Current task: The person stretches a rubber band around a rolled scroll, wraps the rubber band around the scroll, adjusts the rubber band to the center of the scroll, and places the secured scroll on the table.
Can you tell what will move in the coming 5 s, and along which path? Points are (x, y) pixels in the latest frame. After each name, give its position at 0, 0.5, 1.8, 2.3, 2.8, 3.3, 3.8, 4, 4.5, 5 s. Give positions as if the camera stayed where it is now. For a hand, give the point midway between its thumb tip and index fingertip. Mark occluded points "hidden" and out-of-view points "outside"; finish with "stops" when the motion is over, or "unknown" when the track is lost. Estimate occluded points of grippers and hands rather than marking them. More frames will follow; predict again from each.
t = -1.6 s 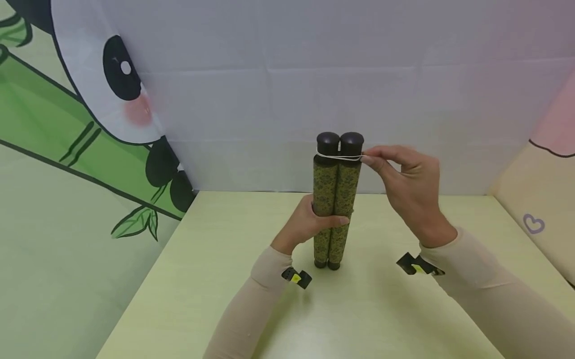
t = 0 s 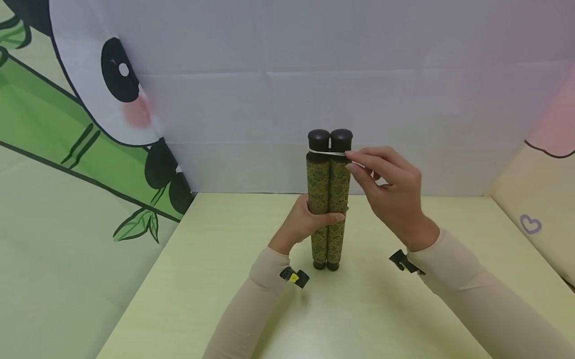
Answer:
green patterned rolled scroll: (328, 200) (330, 197) (335, 189) (332, 196) (327, 202) (322, 208) (320, 209) (321, 209) (324, 203) (323, 204)
white rubber band: (330, 154) (329, 149) (341, 144) (336, 152) (328, 160) (320, 173) (308, 171) (306, 170) (323, 161) (322, 164)
left hand: (335, 207) (336, 202) (341, 195) (337, 202) (331, 207) (325, 215) (325, 214) (321, 217) (318, 204) unknown
right hand: (341, 162) (330, 151) (356, 147) (351, 156) (341, 172) (323, 189) (303, 180) (295, 179) (288, 171) (289, 181)

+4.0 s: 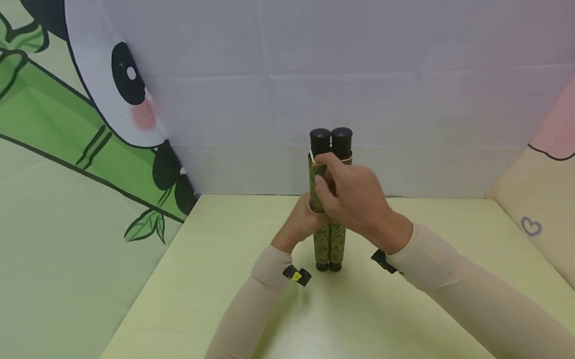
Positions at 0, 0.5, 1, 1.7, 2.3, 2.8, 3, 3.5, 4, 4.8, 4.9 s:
green patterned rolled scroll: (329, 201) (330, 196) (330, 197) (329, 198) (333, 201) (333, 200) (333, 200) (334, 200) (337, 193) hidden hidden
white rubber band: (319, 163) (333, 153) (333, 156) (332, 162) (336, 168) (336, 166) (335, 166) (337, 166) (335, 162) (353, 153) (353, 153)
left hand: (330, 209) (325, 198) unknown
right hand: (309, 171) (301, 164) (302, 174) (311, 177) (352, 167) (350, 159) (349, 164) (354, 174) (335, 171) (318, 172) (316, 171)

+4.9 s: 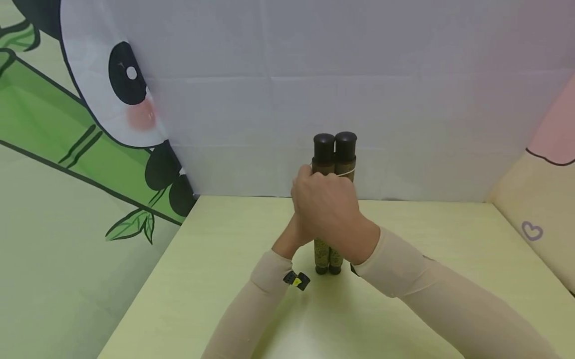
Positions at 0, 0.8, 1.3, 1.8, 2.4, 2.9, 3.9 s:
white rubber band: (340, 175) (333, 178) (317, 191) (319, 198) (318, 195) stops
right hand: (297, 191) (290, 196) (313, 199) (327, 199) (330, 198) (327, 192) (311, 178)

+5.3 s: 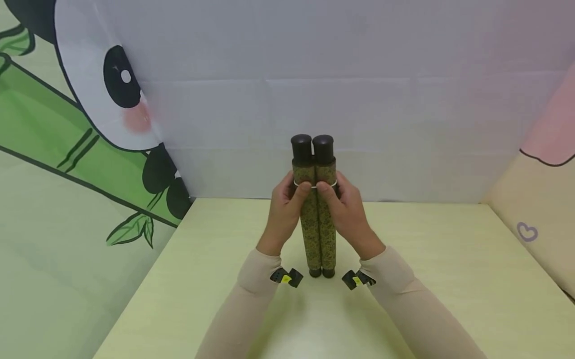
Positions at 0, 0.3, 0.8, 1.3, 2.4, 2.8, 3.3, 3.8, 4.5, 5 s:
green patterned rolled scroll: (317, 207) (319, 207) (318, 211) (311, 214) (308, 217) (310, 220) (311, 218) (314, 214) (321, 213) (322, 208)
white rubber band: (314, 186) (316, 185) (315, 189) (310, 197) (307, 202) (309, 204) (310, 202) (315, 201) (323, 203) (323, 199)
left hand: (304, 177) (305, 173) (305, 175) (299, 183) (294, 191) (297, 179) (297, 189) (304, 189) (311, 191) (310, 190)
right hand: (310, 180) (310, 172) (311, 174) (309, 181) (306, 189) (303, 184) (304, 187) (311, 185) (319, 187) (321, 186)

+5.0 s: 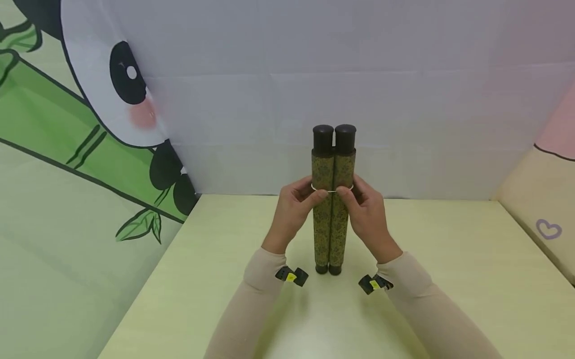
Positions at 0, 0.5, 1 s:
green patterned rolled scroll: (332, 200) (326, 209) (315, 222)
white rubber band: (332, 191) (327, 202) (316, 217)
left hand: (319, 182) (312, 192) (301, 206)
right hand: (330, 178) (326, 190) (316, 203)

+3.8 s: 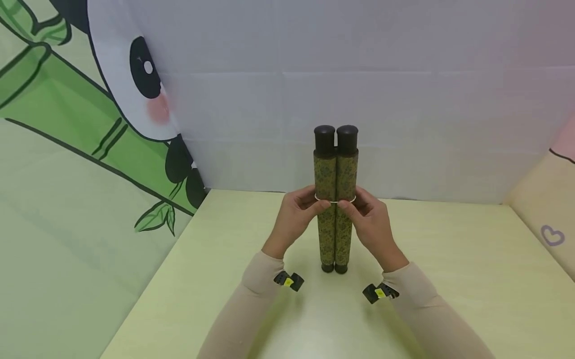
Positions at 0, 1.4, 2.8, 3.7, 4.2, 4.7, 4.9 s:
green patterned rolled scroll: (335, 200) (353, 178) (353, 176) (351, 181) stops
white rubber band: (335, 201) (352, 181) (353, 183) (350, 189) stops
left hand: (322, 194) (342, 164) (341, 176) (337, 182) (337, 185) (338, 190) (338, 190)
right hand: (332, 195) (346, 167) (347, 177) (345, 183) (346, 184) stops

